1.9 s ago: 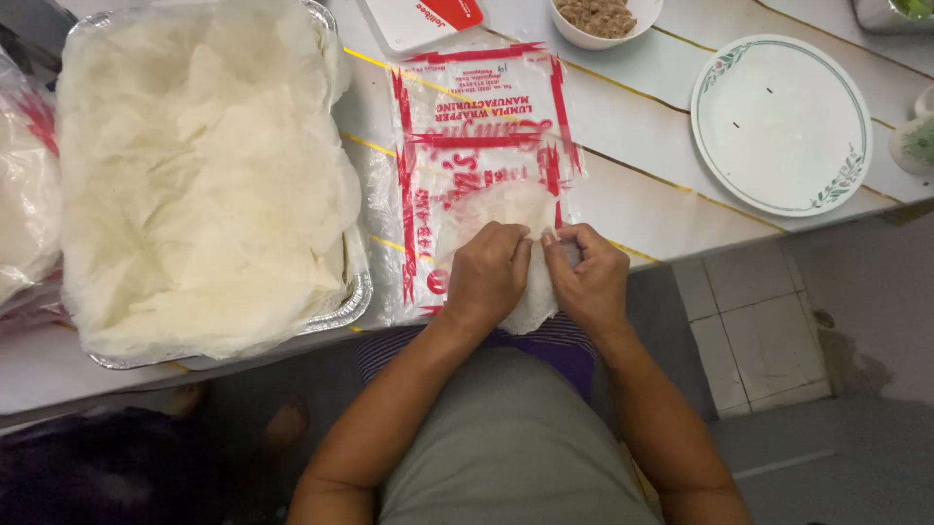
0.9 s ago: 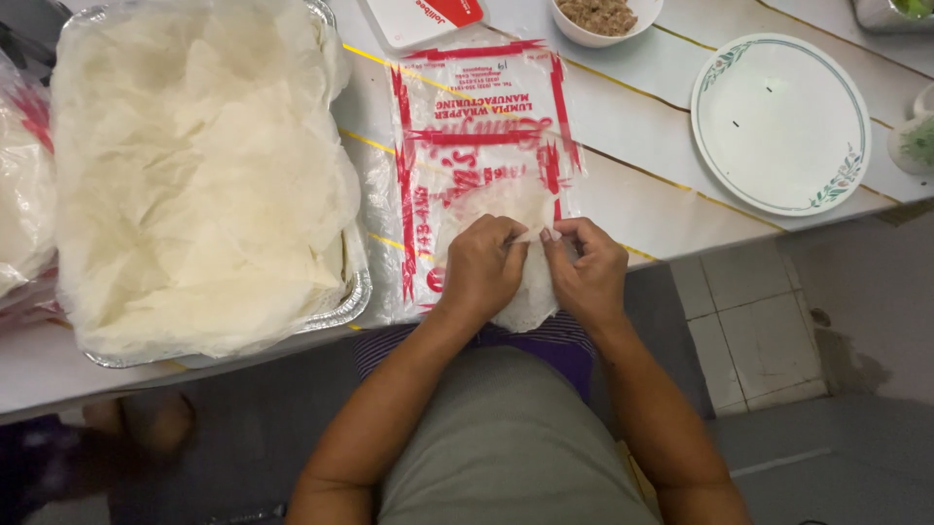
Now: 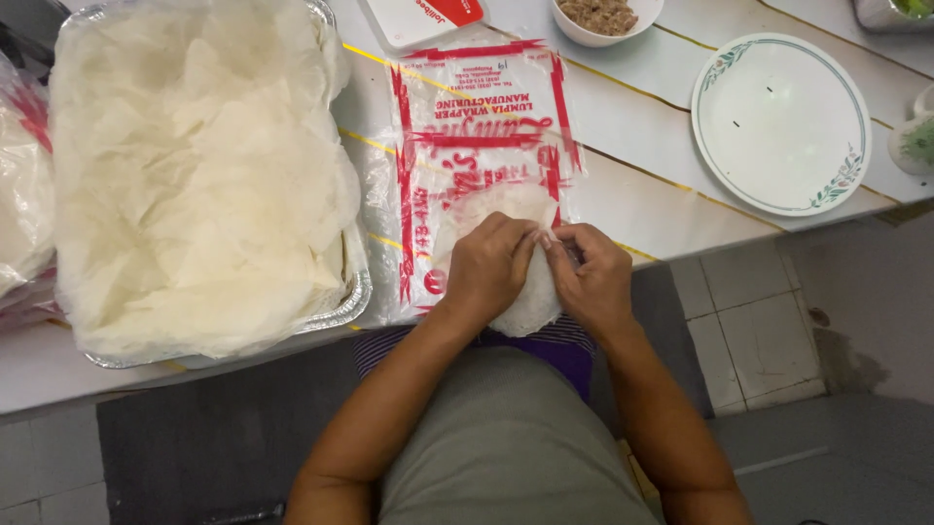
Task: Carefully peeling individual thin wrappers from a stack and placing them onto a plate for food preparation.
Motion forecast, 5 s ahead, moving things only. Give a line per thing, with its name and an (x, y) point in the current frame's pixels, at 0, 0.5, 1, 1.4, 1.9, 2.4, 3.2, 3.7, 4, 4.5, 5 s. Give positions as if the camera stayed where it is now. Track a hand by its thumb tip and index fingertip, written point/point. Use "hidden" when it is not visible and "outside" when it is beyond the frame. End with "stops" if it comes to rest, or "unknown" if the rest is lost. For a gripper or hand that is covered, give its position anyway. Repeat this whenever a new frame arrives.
left hand: (534, 233)/(533, 228) (532, 235)/(530, 227) (536, 232)/(532, 231) (531, 231)/(529, 229) (536, 239)/(536, 226) (544, 234)/(545, 231) (546, 236)/(545, 229) (540, 235)/(538, 230) (537, 235)/(536, 231) (538, 239)/(533, 221) (533, 252)/(527, 245)

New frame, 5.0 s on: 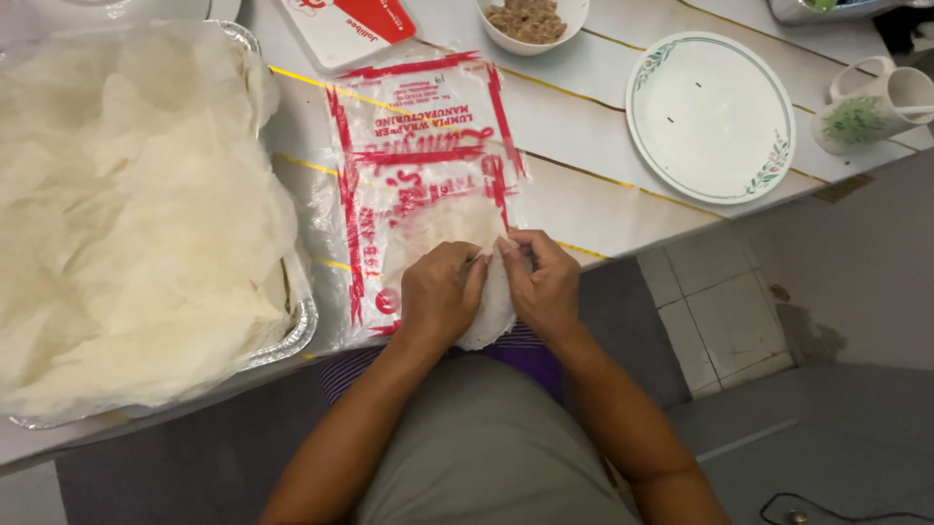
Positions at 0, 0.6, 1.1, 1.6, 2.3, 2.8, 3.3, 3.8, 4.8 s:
left hand: (486, 261)/(479, 254) (481, 250)/(478, 247) (469, 252)/(473, 245) (460, 258)/(465, 245) (465, 250)/(462, 248) (464, 248)/(463, 246) (468, 248)/(461, 240) stops
right hand: (503, 240)/(506, 240) (491, 250)/(493, 245) (493, 251)/(495, 262) (486, 249)/(487, 249) (480, 252)/(483, 248) stops

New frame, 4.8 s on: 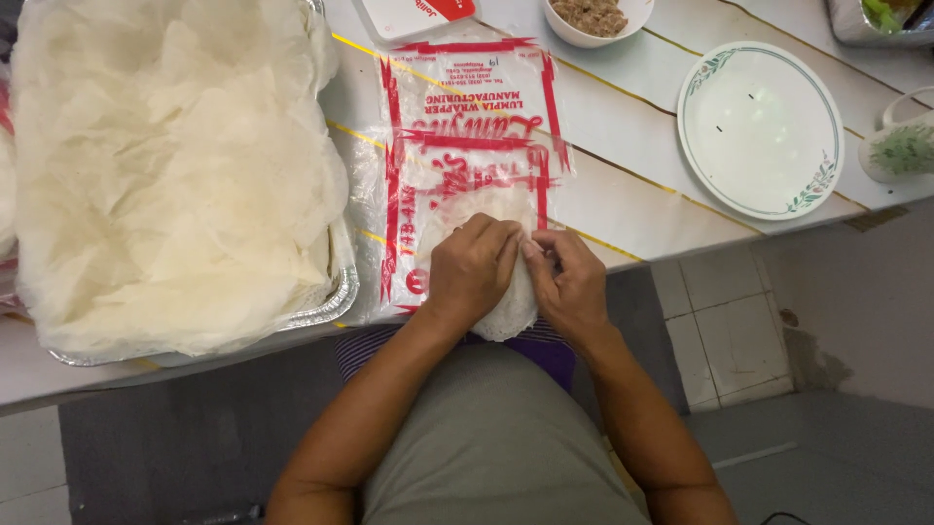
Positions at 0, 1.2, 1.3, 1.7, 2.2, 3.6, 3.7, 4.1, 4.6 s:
thin round lumpia wrappers: (501, 245) (499, 247) (500, 247) (498, 247) (501, 246) (494, 256) (510, 214) (487, 141) (481, 233)
left hand: (517, 233)/(513, 226) (515, 234)/(515, 226) (514, 237)/(513, 229) (510, 235)/(508, 232) (517, 243)/(507, 225) (524, 218)/(533, 211) (519, 186)/(531, 166) (485, 262)/(439, 217) (453, 242)/(418, 214)
right hand: (524, 245)/(528, 239) (519, 243)/(521, 246) (519, 245)/(523, 245) (517, 241)/(517, 239) (521, 243)/(525, 245) (530, 225)/(542, 215) (530, 206)/(542, 199) (533, 198)/(542, 200) (506, 266)/(516, 271)

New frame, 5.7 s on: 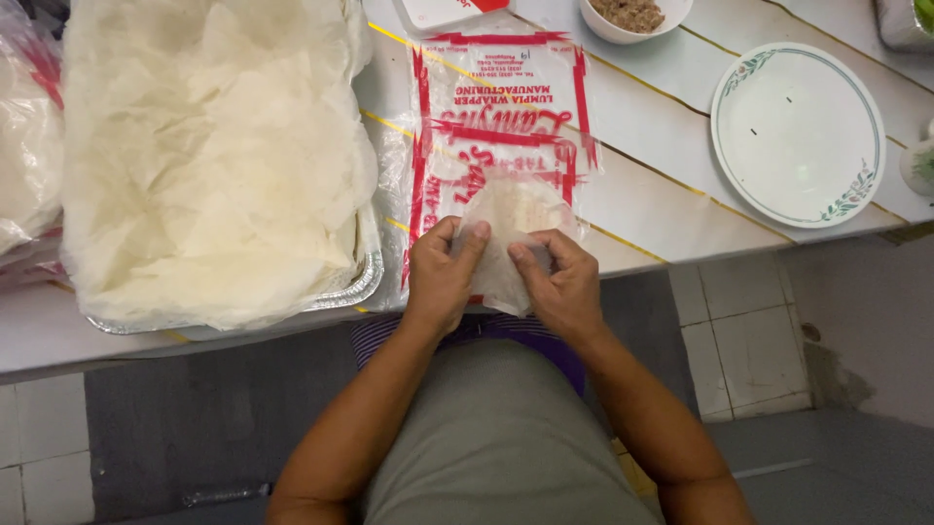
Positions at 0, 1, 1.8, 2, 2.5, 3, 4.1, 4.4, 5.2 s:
left hand: (484, 228)/(485, 233) (486, 235)/(497, 254) (480, 246)/(489, 263) (477, 245)/(486, 262) (466, 239)/(477, 263) (489, 244)/(481, 251) (480, 232)/(479, 246) (476, 227)/(470, 248) (491, 234)/(476, 234)
right hand: (514, 244)/(516, 251) (494, 248)/(506, 225) (492, 238)/(490, 233) (494, 237)/(491, 233) (511, 227)/(507, 230) (492, 235)/(498, 236) (494, 231)/(498, 237) stops

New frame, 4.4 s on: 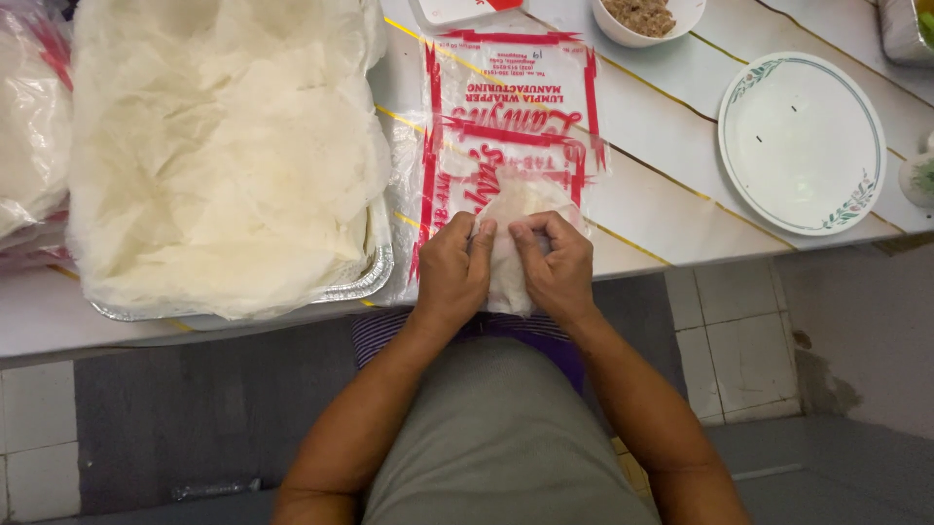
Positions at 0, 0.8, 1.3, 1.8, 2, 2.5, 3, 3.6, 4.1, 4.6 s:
left hand: (488, 223)/(481, 244) (502, 231)/(487, 230) (492, 228)/(487, 232) (498, 232)/(487, 229) (498, 231)/(487, 222) (493, 229)/(487, 215) (492, 230)/(487, 215) (494, 225)/(488, 222) (485, 228)/(476, 230) (489, 226)/(484, 219)

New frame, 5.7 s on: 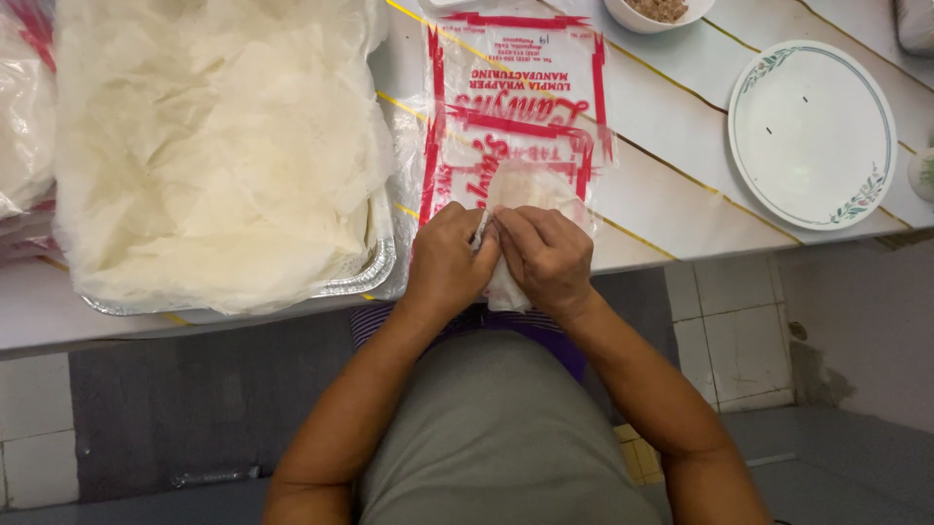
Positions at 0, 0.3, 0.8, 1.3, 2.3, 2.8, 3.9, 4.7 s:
thin round lumpia wrappers: (522, 226) (520, 227) (518, 228) (514, 231) (513, 227) (510, 229) (503, 235) (503, 240)
left hand: (491, 230)/(486, 234) (490, 232)/(484, 239) (487, 229)/(481, 232) (494, 227)/(495, 208) (490, 220)/(493, 193) stops

